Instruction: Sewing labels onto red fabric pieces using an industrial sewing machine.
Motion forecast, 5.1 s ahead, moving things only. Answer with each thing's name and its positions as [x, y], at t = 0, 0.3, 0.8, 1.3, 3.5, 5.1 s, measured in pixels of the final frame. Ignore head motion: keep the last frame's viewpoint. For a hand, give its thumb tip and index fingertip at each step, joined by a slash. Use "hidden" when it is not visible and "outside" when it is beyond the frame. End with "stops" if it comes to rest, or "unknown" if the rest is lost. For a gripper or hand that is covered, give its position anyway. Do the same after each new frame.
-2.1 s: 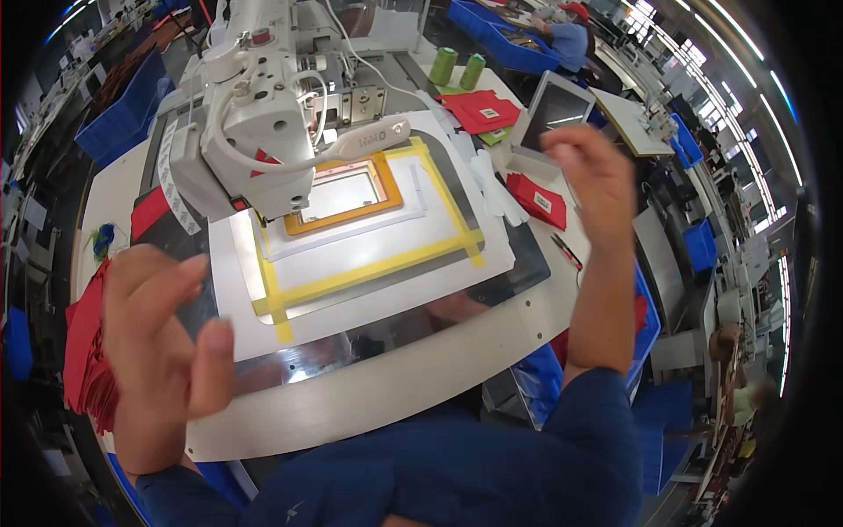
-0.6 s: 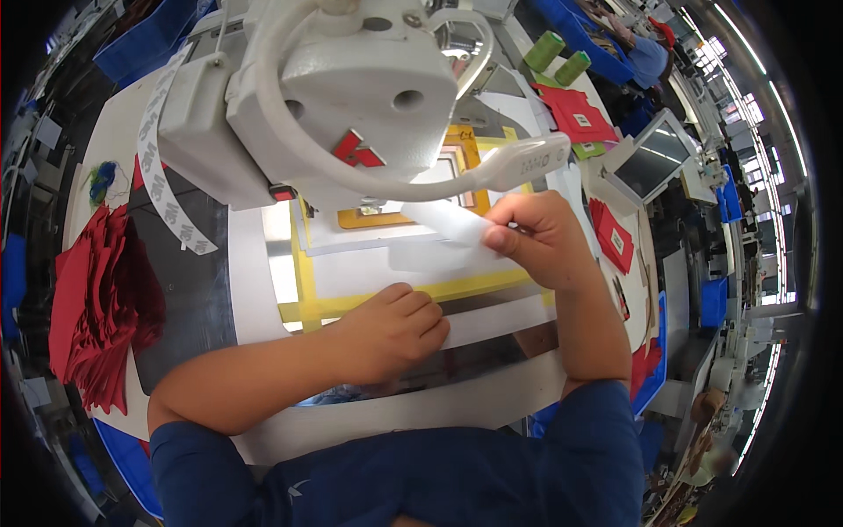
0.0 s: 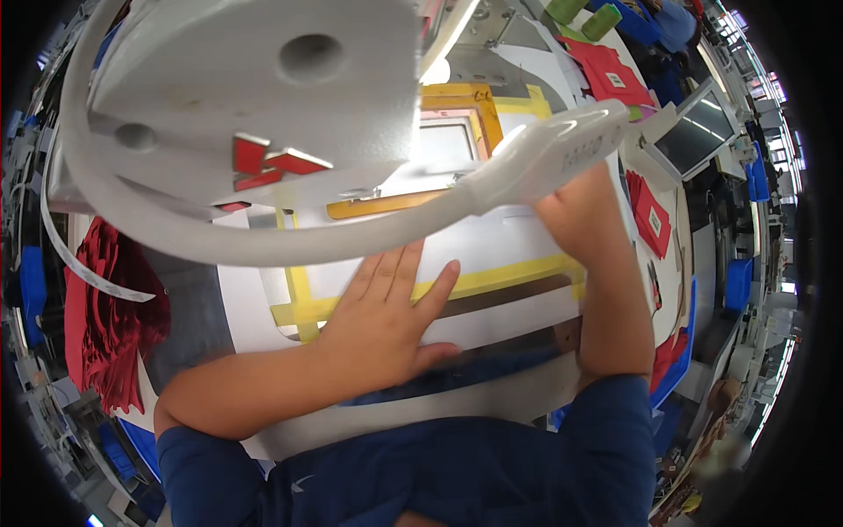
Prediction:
large plain red fabric panel: hidden hidden hidden hidden [50, 280] [232, 238]
left hand: [450, 351]/[455, 269] [443, 342]/[449, 257] [435, 329]/[435, 241] [449, 316]/[447, 224] [57, 321]/[55, 313] [317, 351]/[262, 277]
right hand: [513, 174]/[523, 175] [588, 163]/[601, 169] [480, 262]/[489, 255] [490, 215]/[484, 191] unknown

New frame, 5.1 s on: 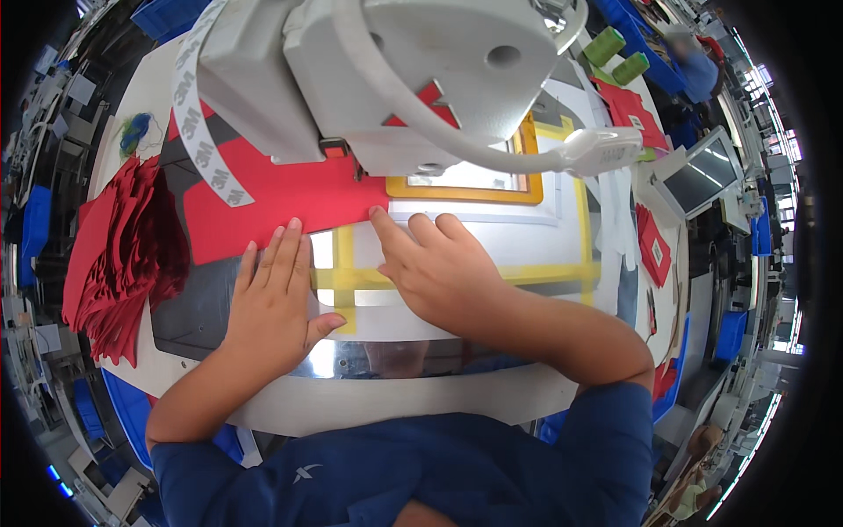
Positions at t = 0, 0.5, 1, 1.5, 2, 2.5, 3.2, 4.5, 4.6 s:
large plain red fabric panel: [283, 198] [366, 180] [459, 166] [455, 173] [460, 173] [462, 175] [465, 173] [451, 181] [452, 185]
right hand: [393, 270]/[398, 248] [466, 254]/[475, 233] [541, 246]/[548, 226] [546, 243]/[549, 227] [552, 245]/[545, 226] [553, 262]/[551, 250] [562, 249]/[571, 242] [545, 266]/[554, 254] [545, 265]/[554, 255]

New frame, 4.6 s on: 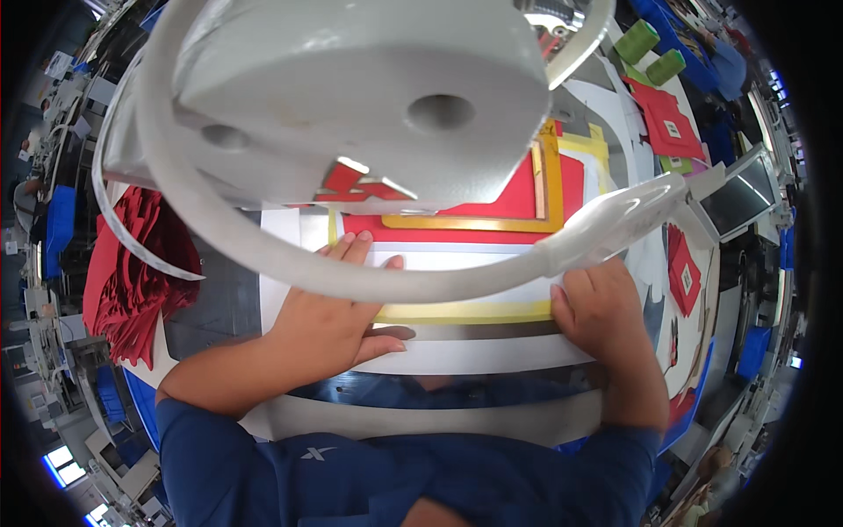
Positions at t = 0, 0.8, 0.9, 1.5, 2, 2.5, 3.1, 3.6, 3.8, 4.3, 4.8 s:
large plain red fabric panel: [461, 204] [471, 196] [474, 192] [470, 202] stops
small red fabric piece with white label: [685, 277] [685, 277] [685, 277] [683, 272] [682, 268] [514, 203] [470, 188] [450, 180] [438, 177] [431, 189] [434, 179]
left hand: [395, 350]/[392, 265] [403, 318]/[396, 242] [401, 318]/[403, 241] [417, 355]/[443, 288] [421, 354]/[447, 286] [424, 280]/[413, 205] [416, 271]/[414, 209] [402, 273]/[398, 203] stops
right hand: [561, 293]/[571, 284] [556, 277]/[563, 254] [553, 279]/[560, 263] [691, 266]/[696, 257] [688, 272]/[692, 271] [535, 190]/[542, 182] [489, 176]/[494, 173] [467, 162]/[459, 152] [439, 170]/[412, 152] [431, 171]/[410, 159] [434, 164]/[412, 148]

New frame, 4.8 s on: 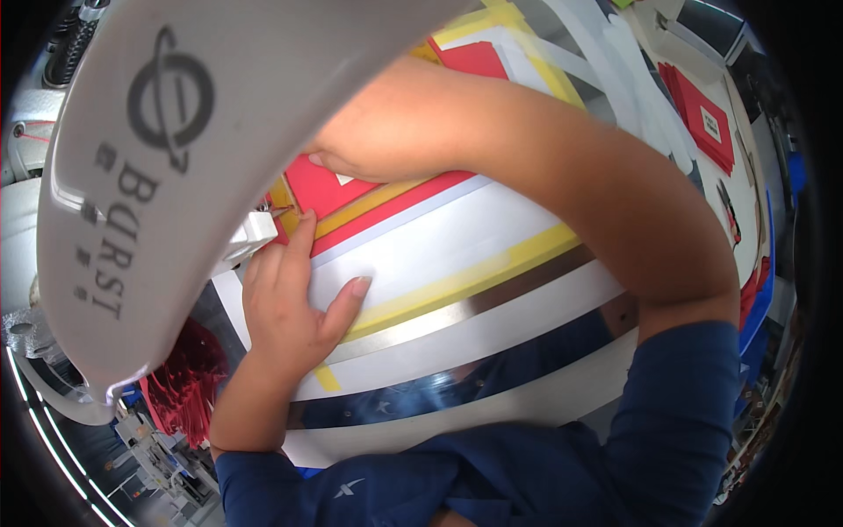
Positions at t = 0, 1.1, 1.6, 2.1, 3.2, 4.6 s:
left hand: [353, 281]/[311, 214] [365, 278]/[321, 214] [364, 283]/[317, 213] [370, 289]/[317, 209] [381, 296]/[317, 208] [477, 301]/[423, 201]
right hand: [324, 153]/[300, 150] [329, 140]/[303, 145] [335, 138]/[302, 146] [329, 156]/[303, 158] [339, 146]/[310, 149] [363, 114]/[334, 114]

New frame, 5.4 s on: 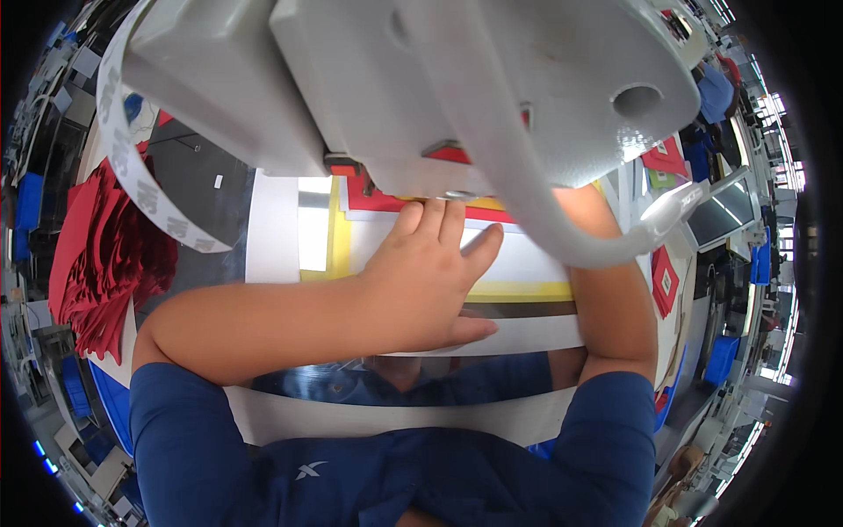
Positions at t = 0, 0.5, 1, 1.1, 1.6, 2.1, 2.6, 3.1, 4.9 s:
left hand: [485, 319]/[490, 225] [486, 344]/[499, 253] [469, 393]/[494, 307] [465, 398]/[494, 314] [461, 372]/[483, 292] [464, 315]/[483, 256] [452, 319]/[463, 271] [458, 316]/[468, 269] [490, 271]/[513, 216]
right hand: [450, 93]/[438, 83] [481, 164]/[468, 145] [475, 214]/[460, 203] [473, 215]/[458, 203] [556, 227]/[550, 197] [529, 220]/[532, 198] [530, 229]/[529, 220] [541, 211]/[539, 192] [524, 283]/[528, 249]

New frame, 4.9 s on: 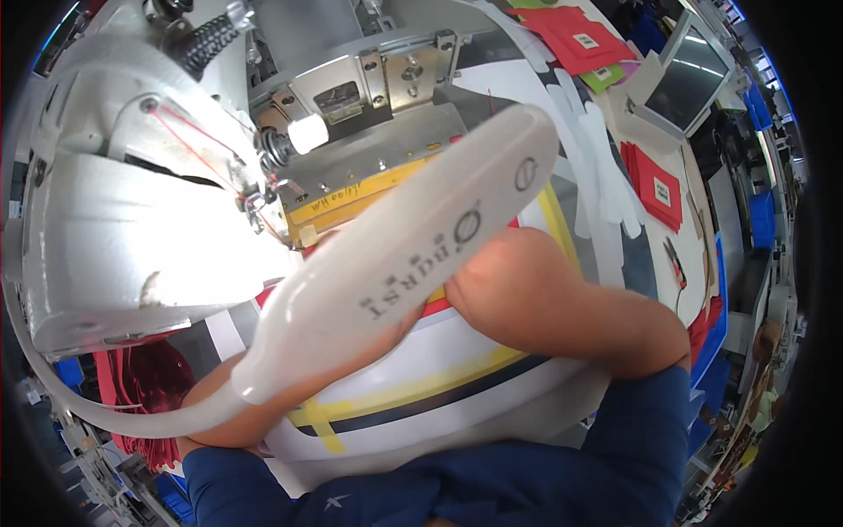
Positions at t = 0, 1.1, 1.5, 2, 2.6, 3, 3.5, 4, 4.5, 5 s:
small red fabric piece with white label: hidden [390, 259] [395, 262] [398, 260] [370, 273] [342, 284] [325, 291] [312, 296] stops
left hand: [423, 289]/[416, 225] [394, 341]/[360, 270] [394, 343]/[379, 269] [400, 348]/[389, 273] [381, 348]/[358, 276] [356, 362]/[334, 290] [342, 339]/[315, 275] [338, 309]/[329, 264] stops
right hand: [466, 284]/[454, 247] [468, 252]/[445, 203] [468, 247]/[443, 204] [473, 253]/[454, 209] [444, 250]/[424, 212] [416, 267]/[399, 228] [391, 282]/[381, 245] [406, 351]/[371, 312] [435, 357]/[395, 317] [421, 340]/[397, 329]

